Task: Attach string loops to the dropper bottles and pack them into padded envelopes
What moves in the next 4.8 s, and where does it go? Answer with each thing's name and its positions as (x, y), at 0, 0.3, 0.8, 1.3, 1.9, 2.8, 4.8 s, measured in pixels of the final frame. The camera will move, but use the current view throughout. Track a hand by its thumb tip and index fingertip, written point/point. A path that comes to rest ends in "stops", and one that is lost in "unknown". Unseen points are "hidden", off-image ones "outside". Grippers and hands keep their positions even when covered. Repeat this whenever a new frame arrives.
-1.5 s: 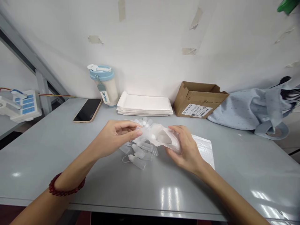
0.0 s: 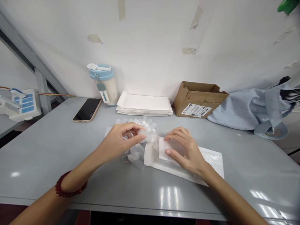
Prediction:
small translucent dropper bottle: (147, 133) (146, 134) (147, 146) (149, 146) (156, 141) (155, 142) hidden
left hand: (145, 135)/(145, 133) (143, 132)/(143, 131) (145, 143)/(149, 142) (147, 149)/(153, 144) (153, 146)/(160, 137) (153, 147)/(159, 142) unknown
right hand: (165, 147)/(164, 143) (173, 136)/(171, 138) (174, 135)/(173, 137) (174, 136)/(172, 138) (173, 135)/(172, 137) (168, 139)/(167, 140) (172, 138)/(169, 140)

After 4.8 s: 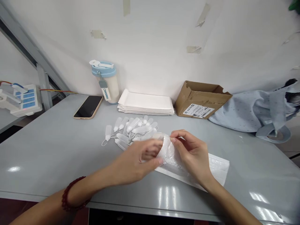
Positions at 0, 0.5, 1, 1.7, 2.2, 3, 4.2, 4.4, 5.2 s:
white padded envelope: (187, 161) (180, 155) (186, 149) (210, 150) (200, 126) (195, 125) stops
white padded envelope: (146, 101) (146, 101) (146, 101) (146, 101) (146, 101) (151, 100) (167, 120) (174, 128) (176, 143)
right hand: (174, 138)/(171, 139) (165, 145)/(164, 138) (169, 148)/(159, 141) (188, 144)/(180, 141) (175, 138)/(182, 125) (170, 140)/(176, 127) (187, 134)/(176, 118) (178, 138)/(168, 125) (174, 144)/(167, 128)

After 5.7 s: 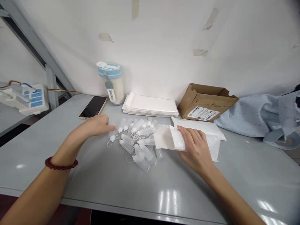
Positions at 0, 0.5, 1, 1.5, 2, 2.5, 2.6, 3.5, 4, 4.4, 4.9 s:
white padded envelope: (187, 141) (189, 146) (189, 146) (196, 137) (193, 141) (192, 144) (191, 146) (186, 152) (193, 141) (193, 140) (191, 146)
small translucent dropper bottle: (112, 134) (139, 122) (152, 135) hidden hidden hidden hidden hidden hidden hidden hidden
small translucent dropper bottle: hidden hidden hidden hidden (144, 131) (147, 127) (150, 136) hidden hidden hidden hidden
small translucent dropper bottle: hidden hidden hidden hidden hidden hidden hidden hidden hidden (140, 135) (150, 133)
left hand: (117, 128)/(104, 131) (135, 119)/(134, 123) (149, 138)/(155, 131) (145, 130)/(149, 127) (144, 134)/(144, 130) (146, 132)/(144, 129) (150, 139)/(149, 136) (155, 146)/(160, 150) (144, 133)/(148, 132) (141, 136)/(144, 137) (139, 129)/(139, 128)
right hand: (182, 141)/(177, 128) (178, 149)/(175, 128) (175, 149)/(175, 129) (180, 143)/(186, 123) (178, 145)/(184, 125) (177, 147)/(179, 127) (175, 148)/(177, 128) (172, 154)/(168, 134) (178, 145)/(181, 126) (179, 143)/(183, 125) (176, 147)/(177, 128)

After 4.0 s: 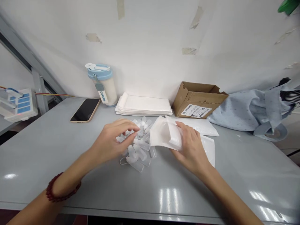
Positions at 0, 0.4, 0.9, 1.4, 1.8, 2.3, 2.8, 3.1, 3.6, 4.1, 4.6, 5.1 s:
white padded envelope: (182, 139) (183, 138) (181, 143) (177, 150) (177, 151) (177, 152) (178, 155) (180, 156) (186, 149) (189, 162) (199, 164) (200, 165)
small translucent dropper bottle: hidden (133, 136) (141, 134) hidden hidden hidden hidden hidden hidden hidden hidden hidden
left hand: (136, 133)/(140, 133) (134, 137)/(137, 137) (130, 130)/(130, 129) (153, 153)/(158, 157) (145, 158)/(154, 167) (147, 163)/(156, 169) (151, 157)/(156, 164) (155, 158)/(155, 168) (158, 168)/(167, 159) (162, 169)/(165, 171) (164, 179)/(169, 178) (167, 183)/(173, 176)
right hand: (171, 144)/(173, 124) (173, 142)/(176, 123) (170, 145)/(169, 127) (164, 152)/(161, 133) (164, 155)/(159, 135) (165, 157)/(159, 135) (161, 158)/(158, 135) (162, 157)/(158, 136) (185, 158)/(171, 135) (184, 157)/(184, 154) (178, 165)/(180, 166) (169, 157)/(169, 155)

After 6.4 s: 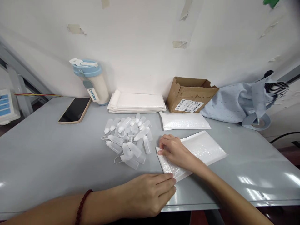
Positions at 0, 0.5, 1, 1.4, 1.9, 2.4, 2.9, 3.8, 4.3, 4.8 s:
white padded envelope: (191, 154) (194, 161) (192, 131) (190, 117) (187, 118) stops
white padded envelope: (137, 101) (137, 101) (137, 101) (137, 101) (137, 101) (138, 100) (154, 114) (162, 149) (165, 150) (169, 143)
left hand: (169, 194)/(176, 190) (171, 175)/(175, 168) unknown
right hand: (161, 150)/(163, 152) (164, 147)/(167, 152) (209, 119)/(205, 113) (187, 130)/(187, 119) (187, 125)/(185, 115) (178, 129)/(183, 114) (171, 133)/(171, 121) (160, 160)/(158, 133) (156, 161)/(158, 133) (165, 149)/(162, 135)

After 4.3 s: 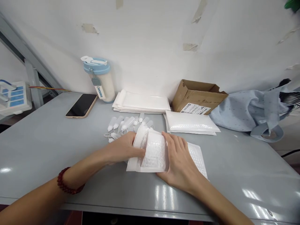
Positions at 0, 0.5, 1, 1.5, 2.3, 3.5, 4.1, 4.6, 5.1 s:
white padded envelope: (166, 154) (171, 147) (174, 145) (173, 148) (176, 138) (172, 149) (175, 142) (174, 142) (174, 145)
small translucent dropper bottle: hidden (129, 122) (131, 120) (147, 138) hidden hidden hidden hidden hidden
small translucent dropper bottle: hidden (135, 149) (135, 149) (135, 150) (136, 151) (147, 136) hidden hidden hidden
small translucent dropper bottle: hidden (127, 150) (127, 150) (127, 150) (127, 150) (127, 150) (127, 150) (128, 152) (138, 130)
left hand: (147, 155)/(149, 154) (129, 123)/(127, 123) (129, 124)/(126, 124) (145, 144)/(149, 141) (136, 156)/(144, 154) (149, 138)/(149, 136) (131, 137)/(139, 138) (122, 153)/(132, 157) (135, 134)/(138, 128)
right hand: (156, 163)/(160, 135) (167, 152)/(165, 137) (168, 149)/(167, 137) (164, 152)/(163, 139) (171, 143)/(174, 129) (164, 151)/(163, 137) (169, 147)/(169, 132) (169, 147)/(169, 132) (167, 149)/(167, 134)

